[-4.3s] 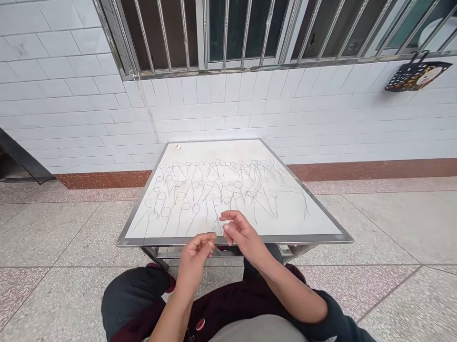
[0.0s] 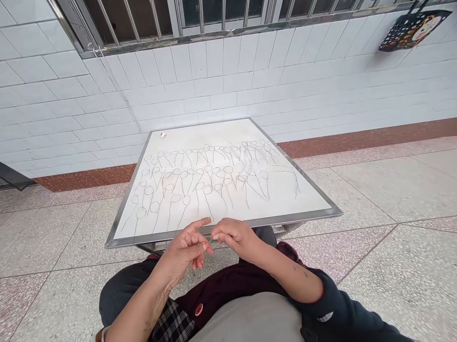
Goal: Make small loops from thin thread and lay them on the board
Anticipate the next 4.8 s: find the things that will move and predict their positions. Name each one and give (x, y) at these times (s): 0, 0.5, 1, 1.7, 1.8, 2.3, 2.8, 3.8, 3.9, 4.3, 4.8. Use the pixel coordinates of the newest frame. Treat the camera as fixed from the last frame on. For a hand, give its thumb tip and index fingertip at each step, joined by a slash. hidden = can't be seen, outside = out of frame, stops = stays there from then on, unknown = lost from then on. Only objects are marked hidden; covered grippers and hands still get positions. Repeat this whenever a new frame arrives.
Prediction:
thin thread piece: (213, 238) (223, 224) (217, 235) (218, 231) (218, 232) (215, 236) (213, 236) (207, 234) stops
left hand: (211, 241)/(210, 221) (184, 245)/(184, 227) (211, 235)/(210, 217) (210, 238)/(206, 216) (208, 238)/(204, 216) (212, 236)/(210, 214) (212, 232)/(207, 213) (207, 231)/(200, 214) stops
right hand: (215, 234)/(213, 242) (226, 217)/(225, 224) (217, 234)/(210, 232) (220, 234)/(216, 231) (220, 234)/(217, 232) (218, 234)/(212, 238) (218, 234)/(213, 236) (216, 239)/(208, 237) (215, 238)/(210, 235) stops

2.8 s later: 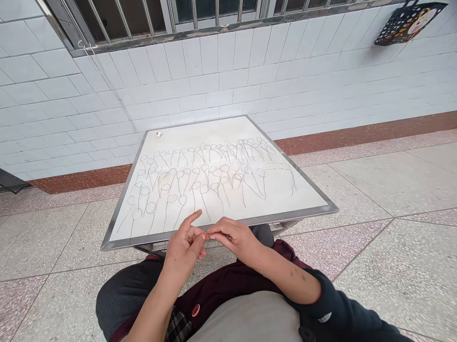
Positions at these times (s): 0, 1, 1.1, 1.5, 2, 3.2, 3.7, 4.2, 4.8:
left hand: (207, 233)/(202, 213) (201, 232)/(195, 215) (201, 231)/(195, 214) (199, 231)/(194, 214) (199, 231)/(193, 214) (202, 232)/(188, 215) stops

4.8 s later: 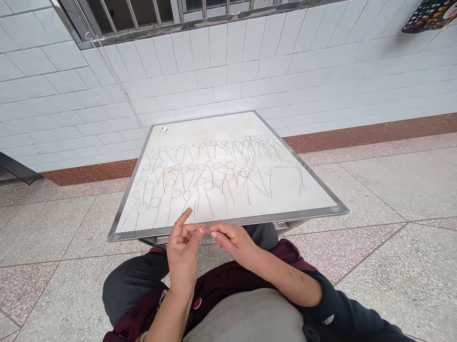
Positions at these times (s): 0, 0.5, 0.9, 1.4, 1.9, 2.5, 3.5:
thin thread piece: (208, 232) (207, 232) (207, 233) (203, 233) (193, 229) (191, 220) (230, 218)
left hand: (204, 226)/(191, 210) (204, 226)/(192, 211) (205, 229)/(194, 213) (199, 229)/(188, 215) (175, 226)/(163, 213) (146, 222)/(127, 210) (183, 237)/(184, 226)
right hand: (213, 234)/(207, 238) (213, 236)/(204, 236) (214, 238)/(205, 240) (212, 238)/(204, 240) (209, 231)/(204, 236) (226, 216)/(225, 224) (229, 211)/(225, 212)

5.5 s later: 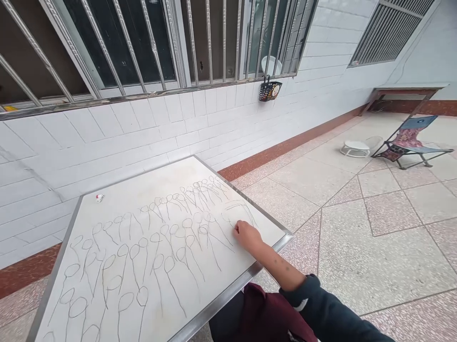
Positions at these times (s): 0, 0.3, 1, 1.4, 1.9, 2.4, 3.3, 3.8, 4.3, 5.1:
thin thread piece: (234, 231) (214, 253) (193, 341) outside outside outside outside outside outside outside
right hand: (238, 229)/(237, 232) (217, 250)/(216, 253) outside/(184, 331) outside/(205, 337) (214, 338)/(205, 339) outside outside outside outside outside

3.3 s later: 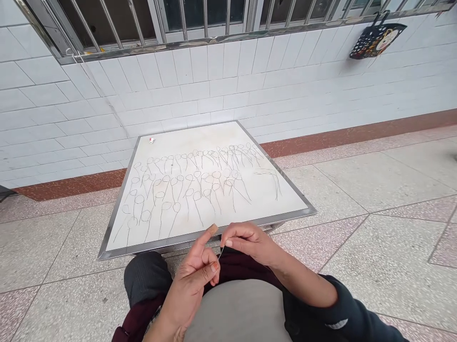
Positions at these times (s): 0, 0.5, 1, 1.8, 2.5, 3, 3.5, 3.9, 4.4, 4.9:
thin thread piece: (222, 249) (219, 256) (215, 247) (210, 260) (208, 261) (210, 261) (213, 256) (214, 253) (214, 245) (214, 242)
left hand: (216, 259)/(213, 228) (210, 271)/(211, 242) (196, 257)/(199, 236) (202, 271)/(198, 241) (204, 262)/(200, 236) (203, 266)/(204, 240) (202, 268)/(196, 235) (210, 252)/(212, 228) (205, 250)/(206, 226) (206, 249)/(211, 226)
right hand: (226, 241)/(222, 247) (224, 246)/(221, 253) (218, 242)/(214, 247) (217, 252)/(212, 257) (212, 258)/(208, 263) (218, 257)/(213, 262) (219, 250)/(218, 257) (220, 256)/(215, 254) (220, 246)/(217, 249) (220, 243)/(219, 248)

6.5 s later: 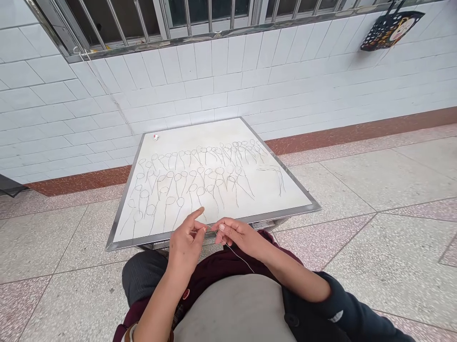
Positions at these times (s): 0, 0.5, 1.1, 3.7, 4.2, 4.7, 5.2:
thin thread piece: (220, 236) (213, 234) (211, 230) (282, 178) (279, 173) stops
thin thread piece: (249, 185) (249, 185) (249, 185) (249, 185) (251, 183) (249, 188) (213, 216)
right hand: (219, 226)/(212, 233) (216, 234)/(215, 239) (217, 233)/(209, 234) (280, 181)/(277, 183) (249, 184)/(253, 184) (250, 189)/(250, 191) (222, 229)/(222, 228)

